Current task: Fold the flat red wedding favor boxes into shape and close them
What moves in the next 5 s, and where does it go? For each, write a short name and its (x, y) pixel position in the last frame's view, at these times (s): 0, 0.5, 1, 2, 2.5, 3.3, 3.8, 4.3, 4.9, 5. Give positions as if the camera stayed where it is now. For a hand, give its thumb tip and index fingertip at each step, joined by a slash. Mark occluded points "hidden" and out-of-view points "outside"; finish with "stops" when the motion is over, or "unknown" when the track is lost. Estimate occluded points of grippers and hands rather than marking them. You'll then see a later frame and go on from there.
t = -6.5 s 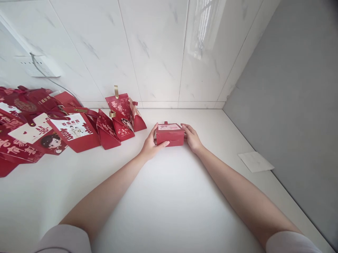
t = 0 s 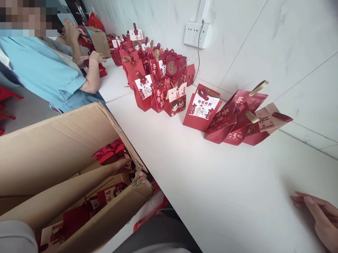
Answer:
red floral favor box with red ribbon loop: hidden hidden hidden (273, 158) (300, 182) (307, 174) stops

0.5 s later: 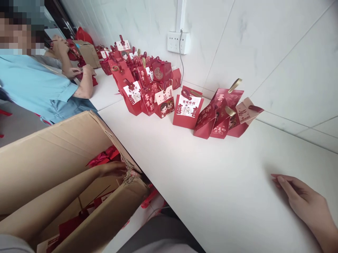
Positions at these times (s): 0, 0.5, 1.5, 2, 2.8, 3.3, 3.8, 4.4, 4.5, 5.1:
red floral favor box with red ribbon loop: hidden hidden (242, 144) (277, 165) (282, 158) stops
right hand: (279, 179)/(275, 178) (277, 179)/(271, 177) (281, 173)/(269, 173) (291, 180)/(297, 159) (298, 173)/(290, 159) (291, 176)/(287, 161) stops

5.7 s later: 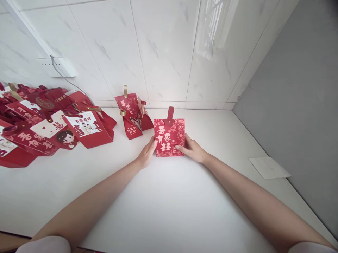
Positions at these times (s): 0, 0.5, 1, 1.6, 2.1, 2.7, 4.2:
left hand: (156, 140)/(161, 133) (157, 140)/(162, 133) (157, 140)/(162, 133) (157, 140)/(162, 133) (150, 134)/(156, 135) unknown
right hand: (176, 147)/(176, 136) (176, 147)/(176, 136) (176, 146)/(175, 136) (177, 146)/(175, 136) (176, 153)/(181, 126) (172, 156)/(168, 140) (172, 152)/(170, 134)

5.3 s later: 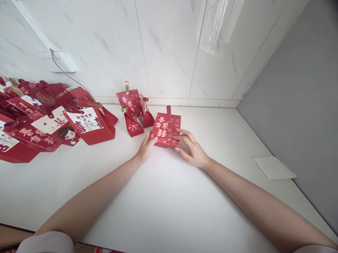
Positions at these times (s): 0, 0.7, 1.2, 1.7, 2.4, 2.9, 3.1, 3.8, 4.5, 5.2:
red floral favor box with red ribbon loop: (166, 131) (169, 129) (169, 129) (169, 129) (168, 130) (170, 134) (170, 135) (171, 137) stops
left hand: (158, 136)/(158, 130) (161, 142)/(162, 129) (161, 142)/(162, 130) (161, 142)/(162, 130) (157, 136)/(162, 132) (160, 141)/(162, 130) (161, 141)/(162, 131) (168, 149)/(154, 124) (168, 149)/(155, 124) (169, 150)/(163, 128)
right hand: (177, 149)/(174, 137) (175, 147)/(177, 128) (175, 148)/(177, 128) (175, 147)/(176, 129) (175, 151)/(188, 122) (181, 141)/(188, 122) (180, 142)/(185, 124) (179, 143)/(183, 126) (176, 145)/(179, 132) (175, 148)/(177, 132)

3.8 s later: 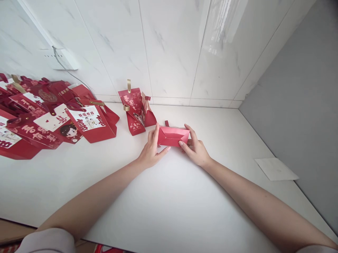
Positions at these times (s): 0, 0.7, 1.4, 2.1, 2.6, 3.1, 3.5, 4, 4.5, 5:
left hand: (169, 148)/(156, 123) (170, 148)/(157, 122) (170, 150)/(165, 127) (172, 152)/(168, 132) (172, 151)/(169, 134) (170, 149)/(165, 127) (165, 141)/(162, 127) (160, 139)/(161, 129) (167, 143)/(166, 137) (168, 143)/(163, 150)
right hand: (180, 142)/(185, 126) (178, 144)/(181, 131) (177, 147)/(179, 131) (179, 141)/(179, 135) (179, 142)/(179, 135) (178, 143)/(179, 134) (178, 144)/(179, 135) (181, 142)/(182, 134) (185, 140)/(185, 130) (181, 146)/(175, 141)

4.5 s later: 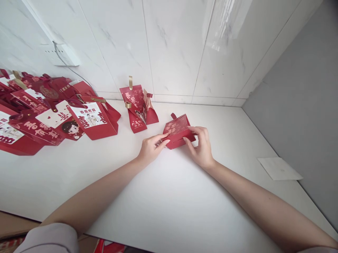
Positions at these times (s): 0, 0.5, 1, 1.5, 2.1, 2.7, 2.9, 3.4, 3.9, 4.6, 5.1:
red floral favor box with red ribbon loop: (178, 132) (180, 130) (170, 135) (170, 127) (175, 130) (179, 130) (173, 125) (174, 126) (175, 125) (174, 131) (175, 130)
left hand: (168, 141)/(167, 135) (169, 140)/(165, 148) (166, 148)/(168, 125) (171, 147)/(156, 120) (174, 151)/(165, 124) (175, 153)/(167, 125) (172, 147)/(160, 122) (172, 145)/(161, 122) (173, 149)/(162, 123) (169, 145)/(169, 127) (169, 143)/(172, 133)
right hand: (187, 138)/(188, 128) (183, 144)/(177, 139) (175, 160)/(168, 162) (184, 144)/(186, 132) (185, 143)/(195, 126) (192, 137)/(199, 126) (188, 138)/(197, 127) (182, 140)/(180, 141) (185, 137)/(181, 140) (179, 148)/(181, 124) (178, 145)/(182, 125)

